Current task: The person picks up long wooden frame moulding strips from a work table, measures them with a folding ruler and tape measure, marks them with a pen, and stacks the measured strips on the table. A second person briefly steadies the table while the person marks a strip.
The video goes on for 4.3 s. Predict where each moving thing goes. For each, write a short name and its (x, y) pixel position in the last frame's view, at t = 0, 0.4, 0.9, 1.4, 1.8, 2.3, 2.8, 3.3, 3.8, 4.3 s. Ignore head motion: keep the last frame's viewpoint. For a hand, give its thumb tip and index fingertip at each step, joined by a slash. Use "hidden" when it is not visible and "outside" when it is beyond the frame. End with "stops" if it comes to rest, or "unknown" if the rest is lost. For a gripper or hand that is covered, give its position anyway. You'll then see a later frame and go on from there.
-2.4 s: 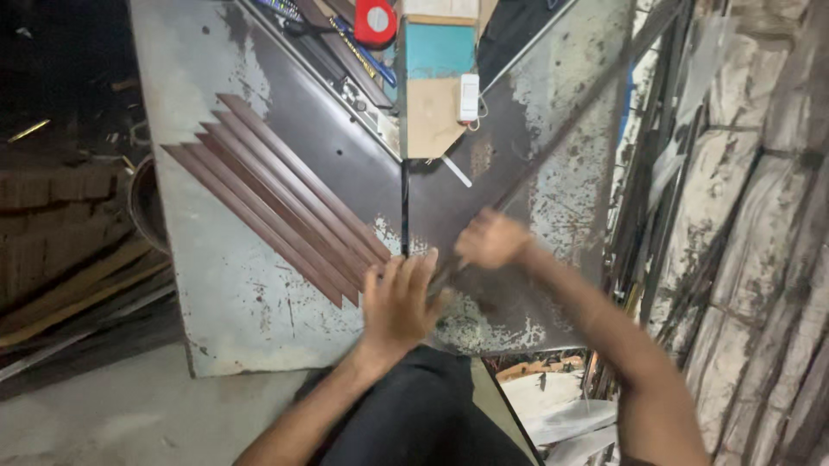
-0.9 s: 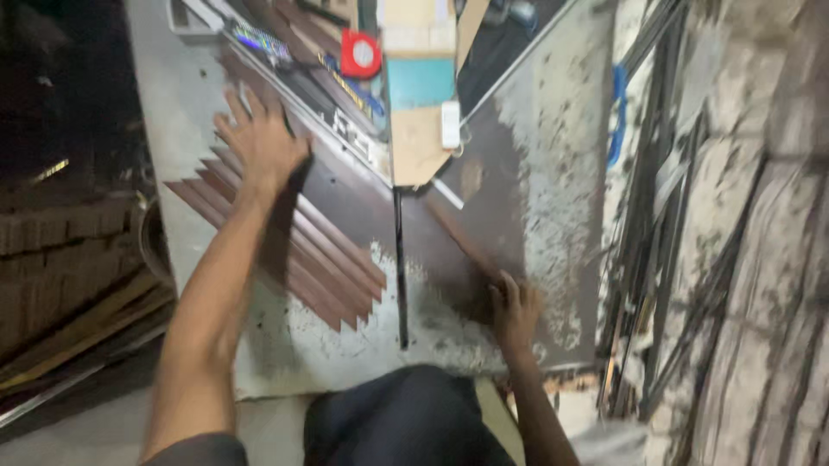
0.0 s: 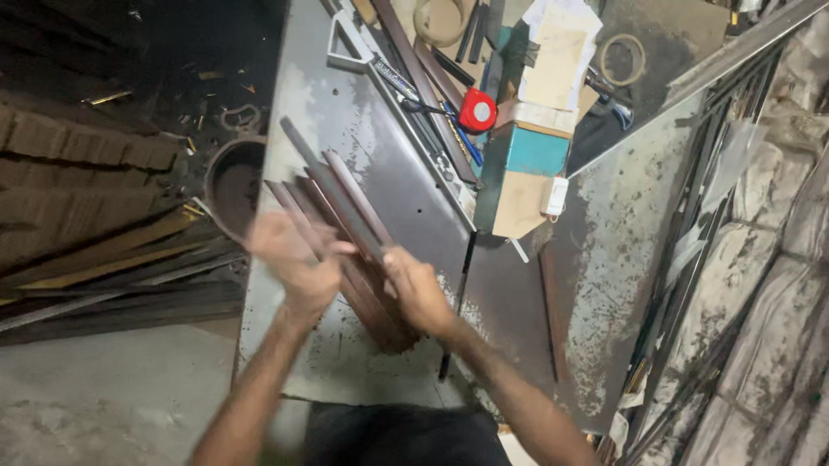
red tape measure: (478, 111) (478, 109) (478, 105) (428, 406) (434, 436) outside outside outside outside outside
brown moulding strip with dark back: (339, 194) (154, 280) (269, 334) (415, 363) (296, 366) (318, 415) (318, 438) (278, 365) (274, 353) (280, 336)
left hand: (344, 238)/(331, 231) (170, 304)/(178, 268) (287, 329)/(277, 323) (431, 386)/(424, 360) (240, 278)/(290, 295) (210, 382)/(276, 346) (208, 440)/(284, 371) (5, 393)/(50, 373) outside (44, 321)/(42, 308)
right hand: (388, 254)/(375, 253) (453, 112)/(454, 79) (457, 113)/(470, 89) (423, 379)/(452, 334) (418, 392)/(425, 373) (388, 442)/(388, 420) (385, 445)/(384, 423) outside/(475, 459) outside outside

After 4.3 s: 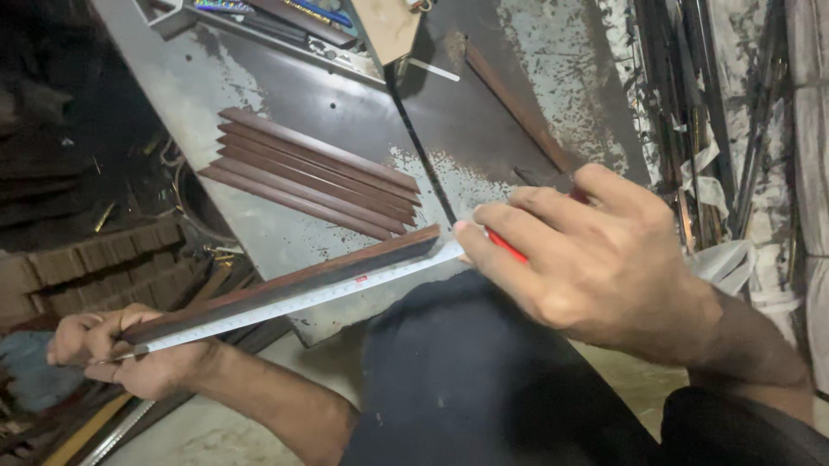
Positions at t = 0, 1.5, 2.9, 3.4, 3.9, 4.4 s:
red tape measure: (509, 249) (539, 173) (507, 163) (509, 164) (509, 165) hidden
brown moulding strip with dark back: (278, 287) (305, 120) (326, 100) (332, 101) (330, 99) (316, 85)
left hand: (76, 366)/(61, 356) (195, 56)/(193, 50) (357, 127)/(273, 84) (359, 129)/(276, 86) (359, 125)/(275, 84) (363, 111)/(278, 70)
right hand: (489, 246)/(470, 223) (525, 195)/(530, 150) (502, 181)/(504, 168) (506, 183)/(506, 169) (506, 182)/(506, 168) (508, 179)/(506, 159)

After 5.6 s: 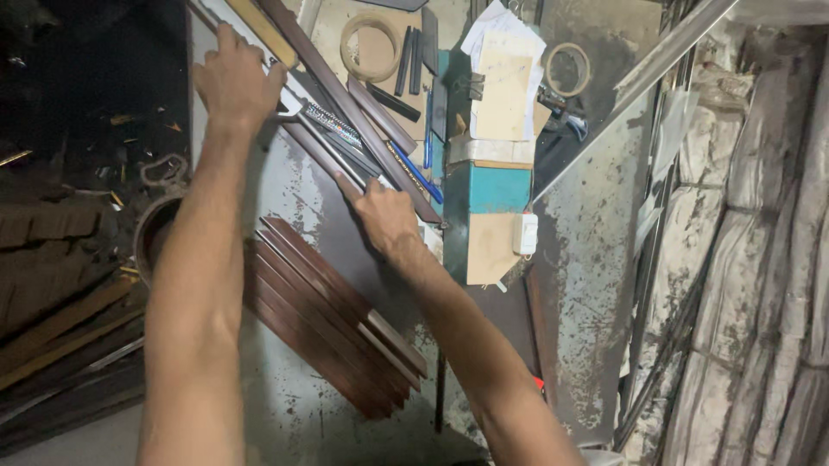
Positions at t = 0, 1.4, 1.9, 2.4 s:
left hand: (281, 70)/(257, 57) (282, 50)/(257, 43) unknown
right hand: (371, 205)/(340, 168) (366, 206)/(337, 172) (369, 209)/(338, 172) (339, 192)/(343, 196)

